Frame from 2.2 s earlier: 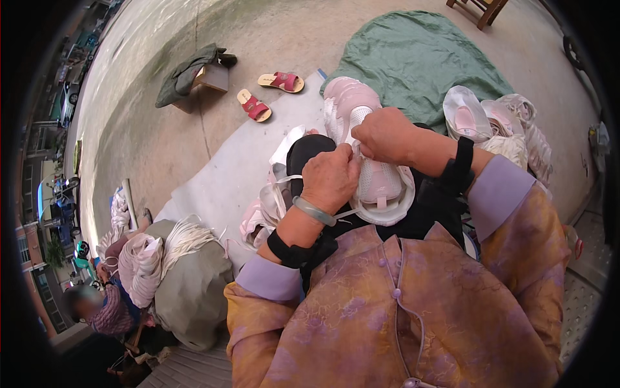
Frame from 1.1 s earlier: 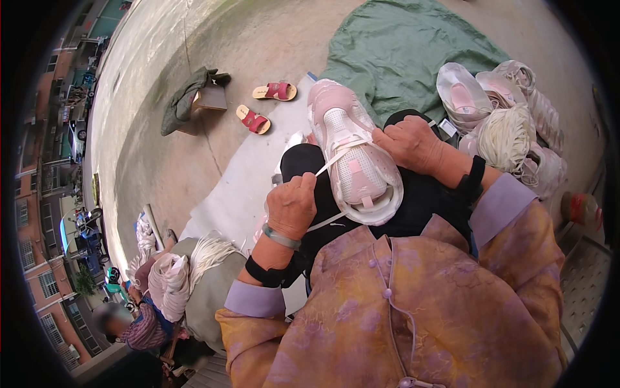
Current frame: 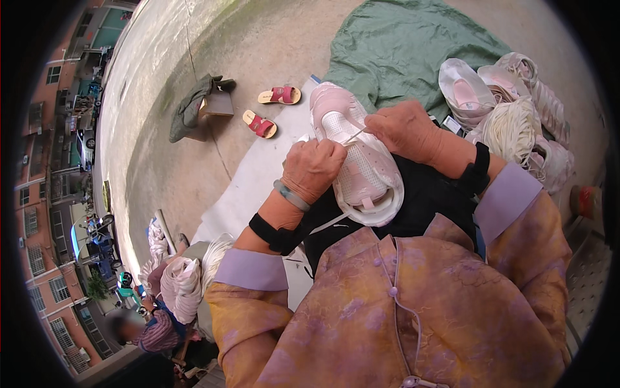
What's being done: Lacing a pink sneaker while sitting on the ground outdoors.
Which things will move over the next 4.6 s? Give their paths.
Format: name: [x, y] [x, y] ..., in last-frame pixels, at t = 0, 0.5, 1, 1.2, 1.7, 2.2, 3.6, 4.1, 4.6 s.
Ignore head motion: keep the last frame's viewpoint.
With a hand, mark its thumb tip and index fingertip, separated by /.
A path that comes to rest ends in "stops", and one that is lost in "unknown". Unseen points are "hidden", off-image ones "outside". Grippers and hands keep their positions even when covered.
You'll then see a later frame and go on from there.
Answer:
white flat shoelace: [352, 142] [353, 151] [355, 154] [352, 153] [352, 151] [352, 148] [351, 150] [352, 148] [342, 153]
left hand: [336, 154]/[337, 151] [273, 245]/[272, 242] [224, 299]/[228, 300] [224, 295]/[229, 298] [320, 220]/[327, 229] [314, 156]/[322, 162] [325, 160]/[331, 162] [335, 158]/[332, 159] [353, 177]/[328, 154]
right hand: [378, 129]/[376, 127] [498, 160]/[496, 155] [548, 201]/[548, 195] [542, 204]/[542, 204] [408, 192]/[408, 196] [371, 137]/[372, 133] [374, 150]/[372, 141] [387, 142]/[386, 136] [358, 171]/[356, 169]

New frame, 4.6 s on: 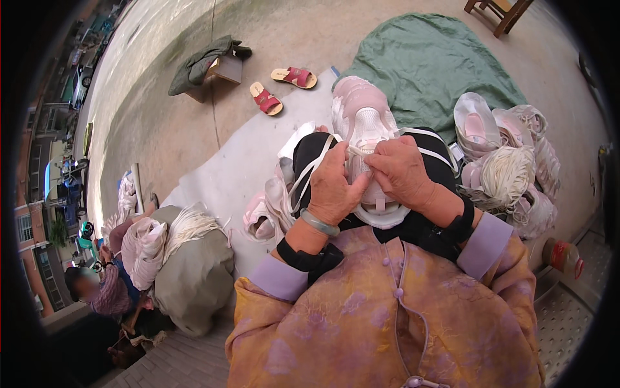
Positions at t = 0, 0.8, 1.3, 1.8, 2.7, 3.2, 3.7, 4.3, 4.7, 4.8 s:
white flat shoelace: [362, 148] [365, 150] [372, 150] [371, 149] [370, 153] [389, 143] [387, 150] [385, 150] [388, 146] [391, 147]
left hand: [367, 175]/[348, 146] [352, 167]/[353, 155] [345, 167]/[338, 159] [332, 152]/[333, 153] [349, 160]/[351, 150] [377, 153]/[376, 149] [380, 159]/[379, 154] [379, 169]/[380, 159] [385, 156]/[384, 148] [386, 160]/[385, 155]
right hand: [374, 170]/[373, 167] [381, 166]/[385, 165] [499, 210]/[503, 210] [405, 198]/[407, 170] [492, 201]/[491, 196] [387, 181]/[391, 154] [397, 168]/[400, 155] [398, 166]/[391, 147] [397, 165]/[392, 148] [398, 163]/[396, 138]

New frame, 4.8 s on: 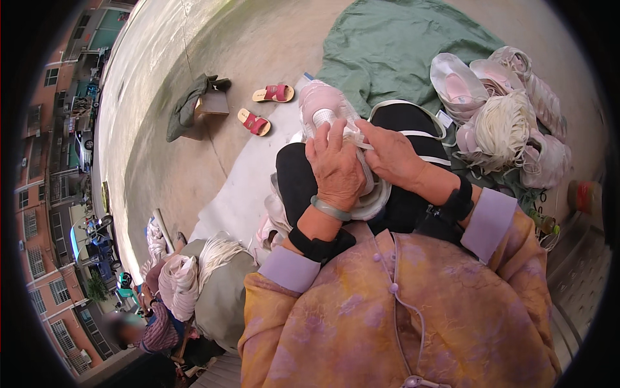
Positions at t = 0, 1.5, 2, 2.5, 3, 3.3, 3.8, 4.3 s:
white flat shoelace: [356, 138] [338, 145] [341, 146] [343, 147] stops
left hand: [354, 152]/[351, 147] [335, 169]/[334, 149] [328, 172]/[325, 166] [285, 224]/[281, 227] [305, 231]/[301, 235] [293, 229]/[290, 232] [281, 227]/[278, 215] [225, 238]/[224, 235]
right hand: [368, 151]/[359, 127] [345, 132]/[344, 139] [366, 129]/[364, 136] [355, 131]/[351, 136] [384, 149]/[389, 147] [399, 148]/[403, 154] [414, 149]/[414, 137] [511, 136]/[509, 129]

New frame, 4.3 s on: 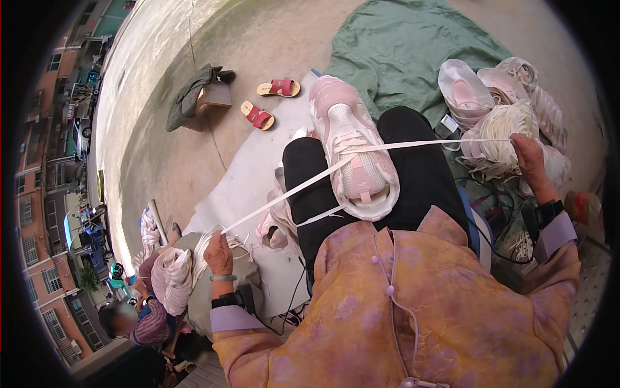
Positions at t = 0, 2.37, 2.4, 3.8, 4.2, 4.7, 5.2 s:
left hand: [223, 234]/[221, 232] [323, 152]/[320, 150] [323, 152]/[319, 150] [342, 177]/[336, 161] [347, 177]/[336, 162] [318, 151]/[321, 148] [333, 168]/[334, 158]
right hand: [514, 143]/[513, 136] [381, 153]/[388, 149] [382, 154]/[388, 150] [359, 172]/[359, 170] [502, 177]/[503, 175] [423, 167]/[418, 157] [461, 147]/[457, 141]

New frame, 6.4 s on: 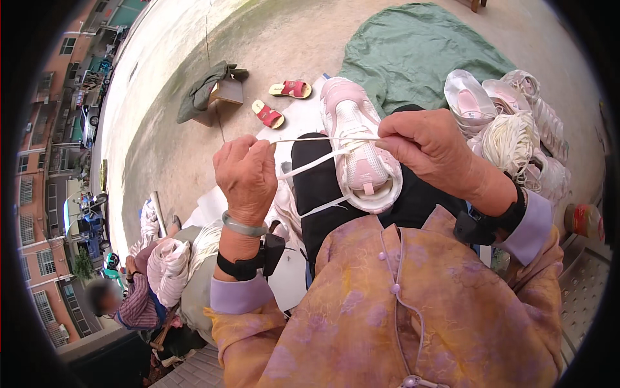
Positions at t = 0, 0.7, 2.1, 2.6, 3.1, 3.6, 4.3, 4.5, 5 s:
left hand: [268, 148]/[265, 143] [362, 167]/[369, 173] [350, 169]/[352, 164] [354, 170]/[353, 164] [354, 164]/[354, 158] [354, 166]/[351, 161] [343, 168]/[341, 161] [346, 156]/[348, 146] [335, 147]/[340, 128]
right hand: [386, 141]/[387, 137] [381, 166]/[383, 160] [375, 162]/[372, 149] [379, 157]/[371, 149] [377, 157]/[373, 150] [380, 156]/[378, 146] [403, 155]/[394, 145] [407, 155]/[403, 150] [486, 136]/[484, 129]

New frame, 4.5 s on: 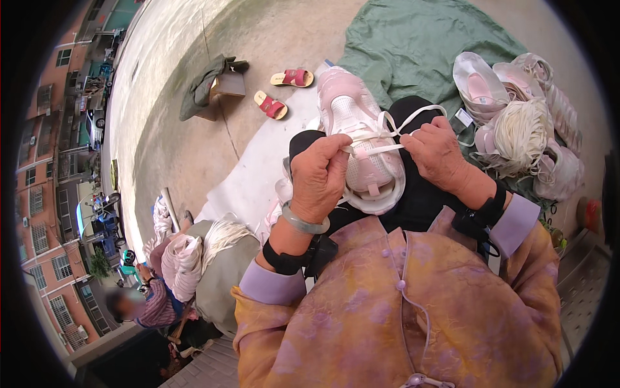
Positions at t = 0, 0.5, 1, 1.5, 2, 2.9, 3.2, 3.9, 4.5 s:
white flat shoelace: [364, 142] [366, 140] [363, 141] [364, 139] [364, 138] [365, 139] [364, 140] [376, 140] [385, 143]
left hand: [345, 157]/[346, 147] [333, 147]/[338, 126] [348, 165]/[347, 151] [353, 165]/[348, 156] [345, 156]/[341, 152] [340, 152]/[341, 131] [338, 154]/[333, 137] [372, 151]/[372, 146] [375, 147]/[377, 144]
right hand: [413, 151]/[409, 146] [500, 128]/[497, 120] [441, 153]/[438, 137] [387, 153]/[390, 145] [403, 168]/[410, 178] [429, 142]/[418, 136] [478, 145]/[471, 133] [387, 163]/[388, 138] [391, 152]/[384, 129]

